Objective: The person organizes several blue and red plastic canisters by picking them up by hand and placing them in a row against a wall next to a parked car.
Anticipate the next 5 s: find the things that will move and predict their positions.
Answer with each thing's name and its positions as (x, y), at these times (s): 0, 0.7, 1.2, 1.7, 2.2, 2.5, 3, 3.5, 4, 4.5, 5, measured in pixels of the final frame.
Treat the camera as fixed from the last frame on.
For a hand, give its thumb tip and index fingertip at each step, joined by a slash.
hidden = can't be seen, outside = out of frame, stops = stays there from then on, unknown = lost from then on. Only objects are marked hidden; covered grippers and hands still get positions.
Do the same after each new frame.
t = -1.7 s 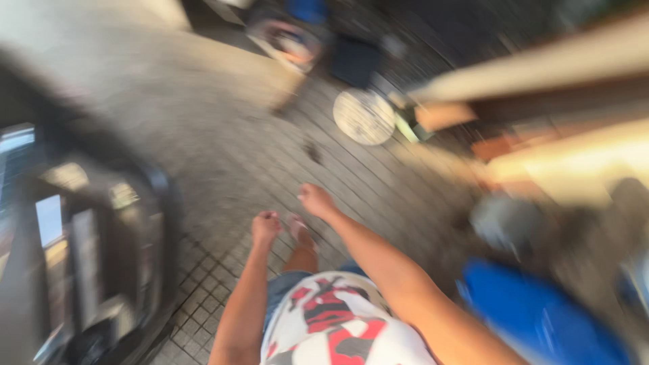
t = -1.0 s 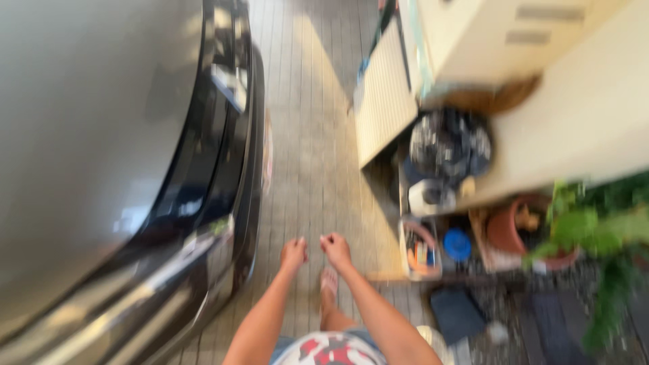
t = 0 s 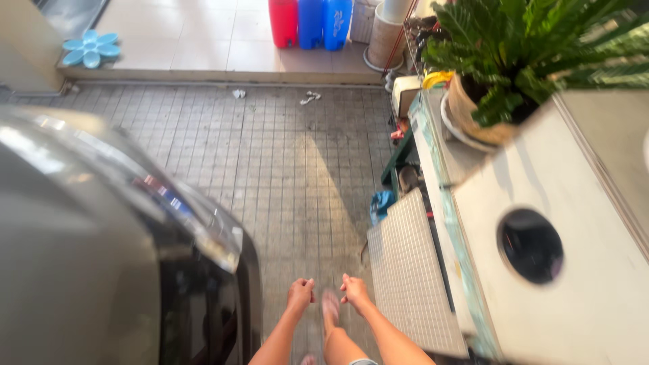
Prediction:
blue plastic canister with dark blue lid: (338, 22) (338, 22) (338, 22) (338, 22) (338, 22) (338, 22) (339, 26) (338, 31) (335, 44) stops
left hand: (314, 275)/(314, 284) (304, 117)/(308, 130) (325, 44)/(330, 56) (324, 12)/(329, 21) outside outside outside outside/(340, 3) (342, 8)/(337, 16) (344, 9)/(340, 14) (344, 8)/(343, 13)
right hand: (341, 270)/(339, 286) (321, 123)/(321, 125) (349, 63)/(348, 66) (344, 19)/(343, 21) outside/(348, 1) (343, 1)/(348, 1) (341, 5)/(340, 4) (343, 10)/(343, 12) (337, 20)/(339, 22) (332, 26)/(333, 30) (338, 15)/(339, 19)

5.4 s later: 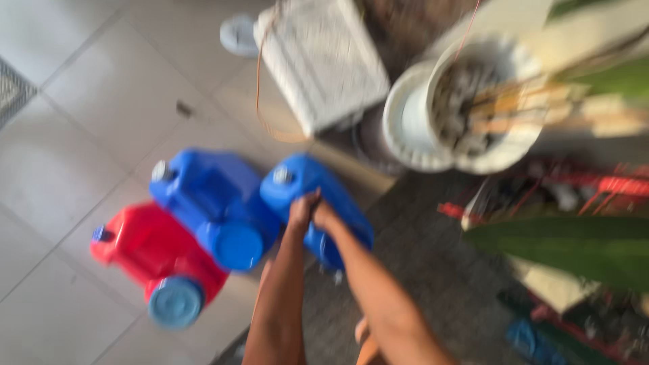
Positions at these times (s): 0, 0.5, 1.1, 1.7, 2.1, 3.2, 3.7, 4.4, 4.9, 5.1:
blue plastic canister with dark blue lid: (316, 211) (325, 226) (327, 263) (362, 303) (409, 353) outside outside outside outside outside
left hand: (318, 193)/(319, 196) (331, 211)/(336, 218) (339, 261)/(343, 263) (395, 326)/(393, 329) outside outside outside outside outside outside
right hand: (302, 202)/(305, 206) (319, 232)/(318, 223) (324, 269)/(322, 265) (371, 329)/(368, 322) outside outside outside outside outside outside

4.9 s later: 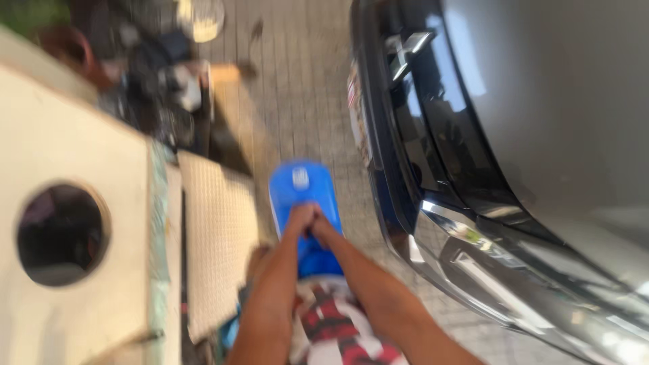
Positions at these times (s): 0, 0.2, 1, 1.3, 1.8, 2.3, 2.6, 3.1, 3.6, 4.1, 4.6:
blue plastic canister with dark blue lid: (306, 215) (298, 179) (286, 51) (286, 2) outside outside outside outside outside outside outside
left hand: (318, 202)/(317, 208) (308, 173)/(309, 178) (299, 44)/(300, 53) outside/(297, 6) outside outside outside outside outside outside outside
right hand: (300, 215)/(298, 215) (292, 183)/(291, 188) (283, 51)/(282, 55) (282, 9)/(281, 14) outside outside outside outside outside outside outside

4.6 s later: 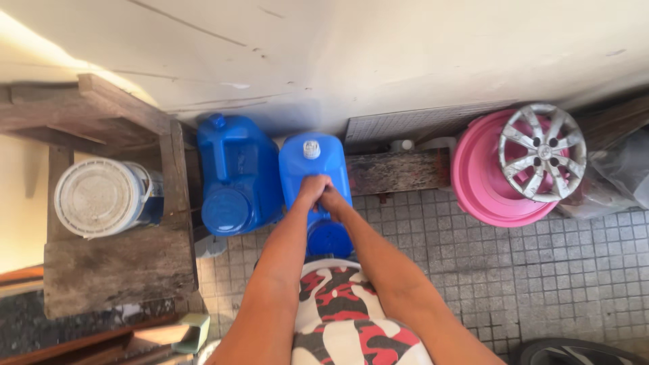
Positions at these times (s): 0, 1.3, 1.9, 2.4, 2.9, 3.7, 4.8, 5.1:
blue plastic canister with dark blue lid: (315, 191) (312, 163) (312, 160) (316, 158) stops
left hand: (330, 180)/(330, 186) (308, 129)/(295, 137) (257, 209)/(221, 188) (254, 209)/(231, 183) (253, 209)/(231, 184) (272, 202)/(261, 195) (307, 224)/(313, 205) (299, 222)/(306, 205)
right hand: (312, 192)/(310, 193) (306, 144)/(300, 150) (293, 144)/(298, 150) (300, 141)/(303, 144) (300, 140)/(303, 145) (300, 142)/(302, 146) (295, 141)/(299, 140) (296, 139)/(299, 139)

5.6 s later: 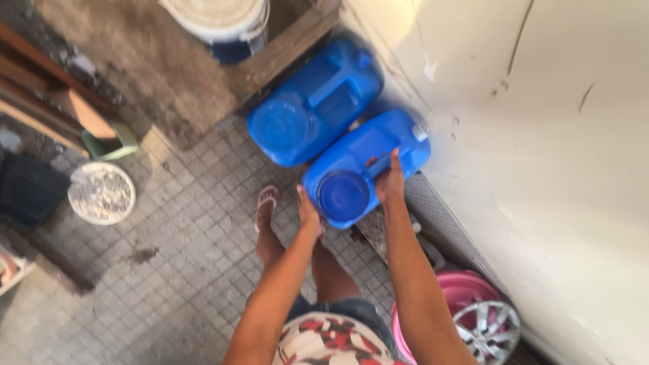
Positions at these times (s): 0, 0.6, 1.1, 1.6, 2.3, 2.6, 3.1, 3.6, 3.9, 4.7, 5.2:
left hand: (299, 187)/(313, 190) (249, 199)/(270, 192) (82, 330)/(110, 296) outside outside outside outside outside outside outside outside
right hand: (395, 152)/(382, 157) (280, 195)/(281, 187) (76, 298)/(78, 291) outside outside outside outside outside outside outside outside

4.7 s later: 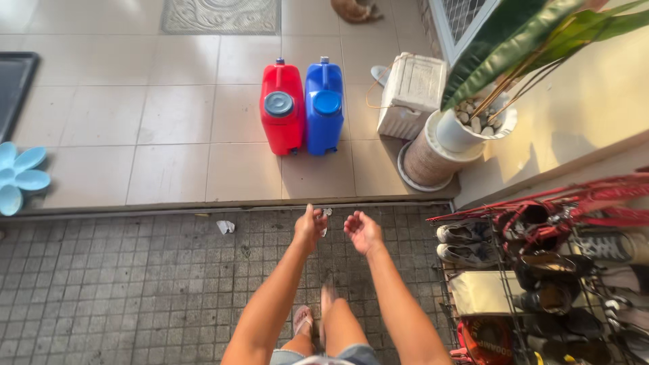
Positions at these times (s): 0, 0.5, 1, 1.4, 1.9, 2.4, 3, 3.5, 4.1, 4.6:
blue plastic canister with light blue lid: (323, 107) (323, 107) (323, 128) (320, 139) (327, 153) (325, 181) (321, 180) (319, 203) (335, 288) outside
left hand: (310, 203)/(323, 209) (319, 107)/(326, 116) (329, 80)/(327, 91) (332, 91)/(324, 96) (340, 107)/(333, 111) (343, 141)/(336, 146) (339, 142)/(337, 148) (348, 183)/(341, 186) (349, 312)/(341, 307) outside
right hand: (361, 213)/(355, 214) (343, 121)/(340, 123) (324, 100)/(333, 97) (324, 108)/(326, 107) (335, 122)/(331, 124) (329, 152)/(330, 156) (330, 144)/(327, 144) (336, 176)/(334, 176) (365, 302)/(363, 296) outside

